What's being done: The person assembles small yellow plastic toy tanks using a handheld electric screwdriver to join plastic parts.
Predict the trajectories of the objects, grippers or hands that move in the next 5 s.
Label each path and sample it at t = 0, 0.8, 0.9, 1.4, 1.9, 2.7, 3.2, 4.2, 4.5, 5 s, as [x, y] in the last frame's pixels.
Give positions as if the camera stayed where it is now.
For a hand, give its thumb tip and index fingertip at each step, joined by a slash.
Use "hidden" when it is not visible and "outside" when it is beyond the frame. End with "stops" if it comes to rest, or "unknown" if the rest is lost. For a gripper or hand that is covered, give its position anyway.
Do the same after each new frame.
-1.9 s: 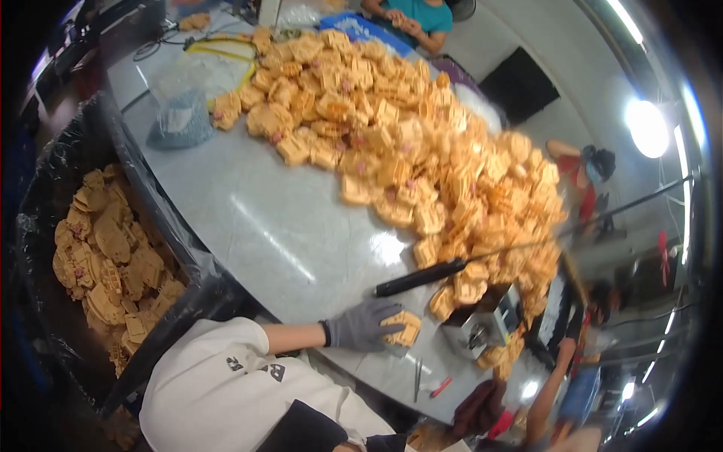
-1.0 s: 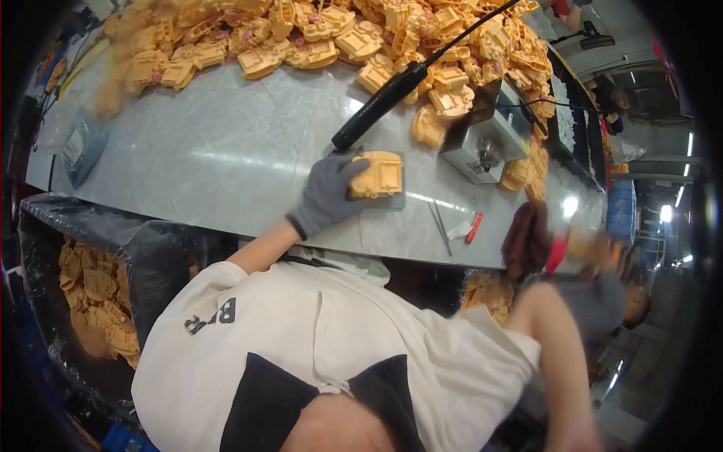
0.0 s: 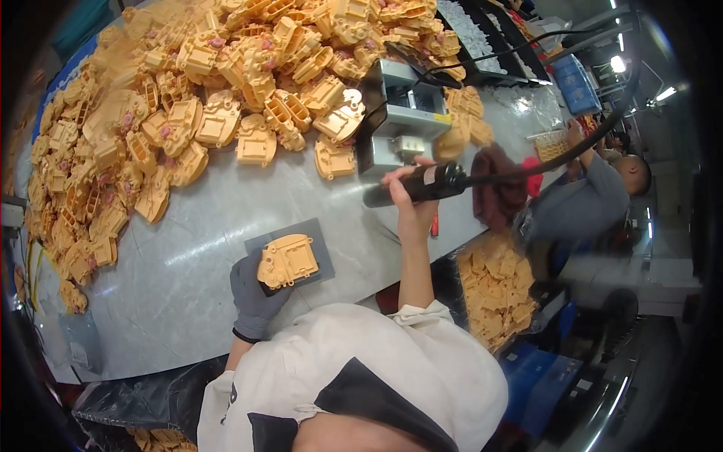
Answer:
black electric screwdriver: [416, 186] [303, 165] stops
yellow plastic toy tank body: [287, 261] [289, 232] stops
black smartphone: [426, 66] [426, 66] [426, 66] [426, 66] [426, 66] [426, 66] [426, 66] [433, 102] stops
left hand: [289, 284]/[259, 251] [289, 256]/[260, 220] [292, 257]/[262, 219] [291, 257]/[265, 220] [294, 257]/[263, 222] [295, 258]/[264, 222] [290, 256]/[261, 220] stops
right hand: [391, 182]/[414, 157] [362, 233]/[375, 178] [452, 291]/[468, 224] [546, 416]/[563, 413] [541, 391]/[548, 393] [539, 386]/[534, 379] [443, 85]/[485, 53] [422, 129]/[476, 105] [416, 177]/[473, 154] [371, 196]/[430, 167]

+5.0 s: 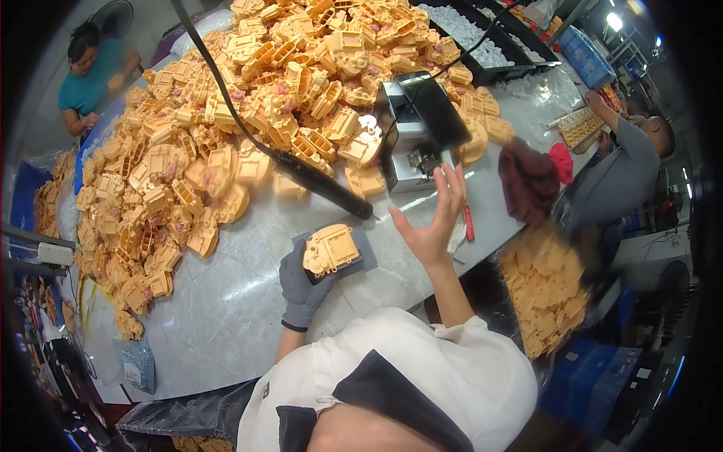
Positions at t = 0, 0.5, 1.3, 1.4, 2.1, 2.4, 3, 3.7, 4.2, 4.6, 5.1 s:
black electric screwdriver: [323, 186] [323, 186] [323, 186] [323, 186] [323, 186] [323, 186] [323, 186] [333, 195] [363, 203] [380, 163] [380, 164]
left hand: [331, 274]/[302, 241] [332, 273]/[302, 240] [333, 273]/[301, 240] [333, 274]/[301, 240] [334, 273]/[300, 239] [297, 272]/[267, 239] [241, 226]/[220, 213] [284, 168]/[283, 153] [318, 158]/[329, 159] [400, 153]/[394, 146] [401, 178]/[386, 151]
right hand: [395, 207]/[440, 170] [392, 216]/[425, 164] [385, 221]/[421, 163] [380, 216]/[421, 162] [392, 213]/[406, 185] [411, 222]/[431, 191] [409, 231]/[445, 187] [423, 228]/[443, 201] [434, 231]/[451, 205] [449, 230]/[466, 207] [446, 241]/[463, 219]

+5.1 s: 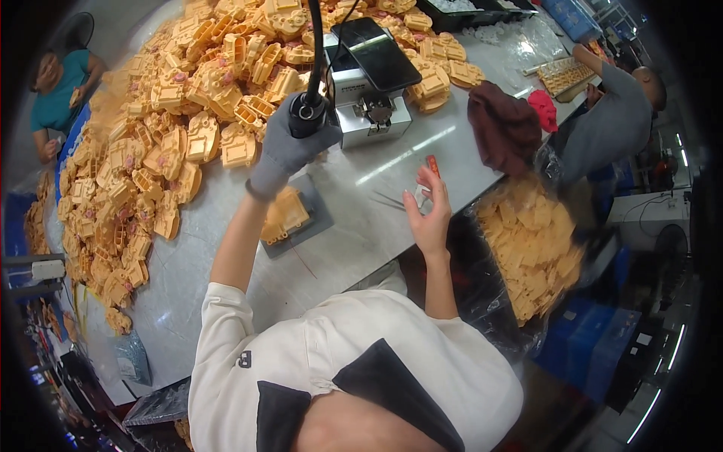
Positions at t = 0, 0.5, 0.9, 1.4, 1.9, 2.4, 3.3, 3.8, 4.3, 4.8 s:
black electric screwdriver: [307, 116] [289, 124] [285, 134] [300, 140] [269, 137] [366, 70] [376, 59] [398, 64] [185, 238] [191, 250]
left hand: [339, 129]/[321, 104] [299, 121]/[278, 91] [288, 142]/[286, 100] [277, 145]/[268, 103] [290, 128]/[263, 113] [397, 70]/[373, 47] [405, 67]/[382, 46] [420, 86]/[406, 62] [207, 210]/[170, 180] [238, 224]/[185, 201]
right hand: [407, 194]/[424, 169] [408, 193]/[424, 170] [407, 192]/[421, 168] [292, 177]/[299, 149] [347, 185]/[360, 152] [442, 186]/[449, 178] [439, 183]/[440, 179] [440, 181]/[441, 177] [444, 181]/[445, 176] [447, 182]/[445, 178]

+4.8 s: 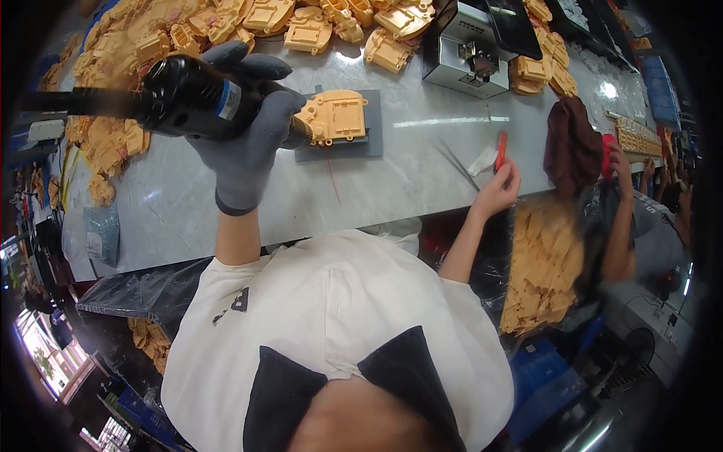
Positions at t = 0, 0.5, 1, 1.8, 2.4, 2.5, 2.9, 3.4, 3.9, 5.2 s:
black electric screwdriver: [220, 104] [244, 105] [257, 116] [354, 41] [495, 10] [490, 14] outside [471, 1] [489, 3] [261, 30]
black smartphone: [511, 27] [511, 27] [511, 27] [490, 20] [499, 36] stops
silver screw feeder machine: [469, 59] [469, 59] [469, 59] [446, 51] [454, 66] stops
left hand: [296, 98]/[237, 45] [308, 100]/[260, 51] [317, 113]/[283, 73] [417, 43]/outside [517, 41]/[520, 10] [504, 47]/[505, 14] [488, 8]/outside [502, 27]/outside [525, 29]/outside [307, 29]/outside
right hand: [507, 165]/[507, 160] [506, 164]/[508, 159] [552, 85]/[557, 76] [537, 28]/[511, 9] [567, 172]/[553, 141] [564, 179]/[551, 147] [517, 175]/[517, 162] [514, 176]/[518, 166] [515, 176]/[518, 165] [520, 179]/[518, 165]

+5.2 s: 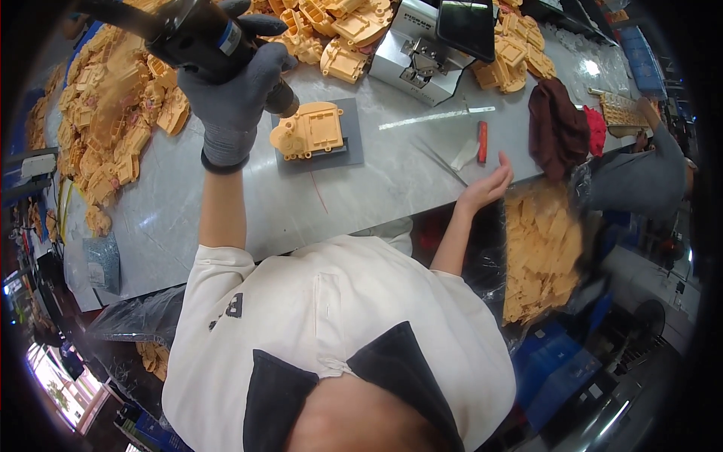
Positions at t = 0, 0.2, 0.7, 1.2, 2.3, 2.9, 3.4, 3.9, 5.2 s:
black electric screwdriver: [226, 56] [229, 56] [233, 55] [235, 59] [243, 54] [268, 53] [295, 27] [446, 6] [267, 112]
yellow plastic toy tank body: [307, 130] [307, 130] [307, 130] [307, 130] [307, 130] [307, 130] [331, 141] [344, 140] [344, 140]
gray assembly jig: [322, 144] [322, 144] [322, 144] [322, 144] [322, 144] [322, 144] [340, 150] [339, 149] [351, 152]
left hand: [269, 49]/[241, 7] [272, 51]/[244, 10] [274, 48]/[247, 10] [275, 51]/[244, 13] [289, 49]/[261, 10] [312, 58]/[291, 21] [349, 9]/outside [471, 15]/outside [333, 122]/[288, 60]

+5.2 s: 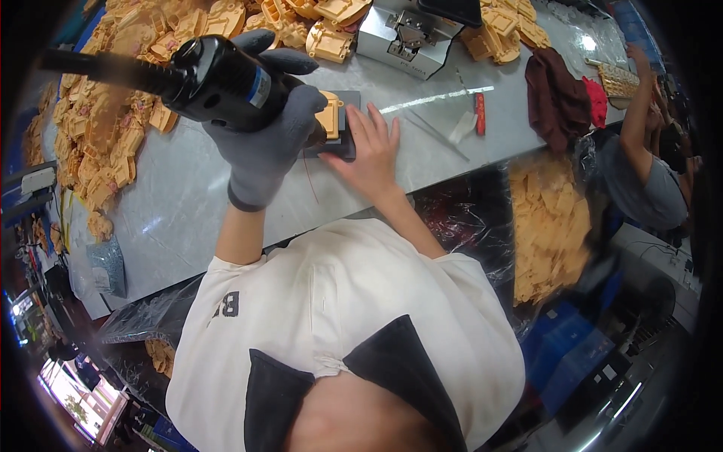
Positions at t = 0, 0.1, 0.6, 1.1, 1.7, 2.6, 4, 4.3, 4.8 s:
black electric screwdriver: [246, 90] [252, 95] [264, 95] [245, 104] [256, 108] [252, 106] [154, 235] [116, 267] [138, 176]
yellow plastic toy tank body: [325, 116] [325, 116] [325, 116] [325, 116] [325, 116] [325, 116] [287, 93] [150, 138] hidden
left hand: [314, 94]/[263, 38] [316, 96]/[267, 39] [324, 97]/[284, 44] [308, 92]/[250, 45] [309, 86]/[254, 35] [295, 86]/[253, 45] [167, 208]/[127, 205] [116, 238]/[82, 242] [143, 152]/[114, 148]

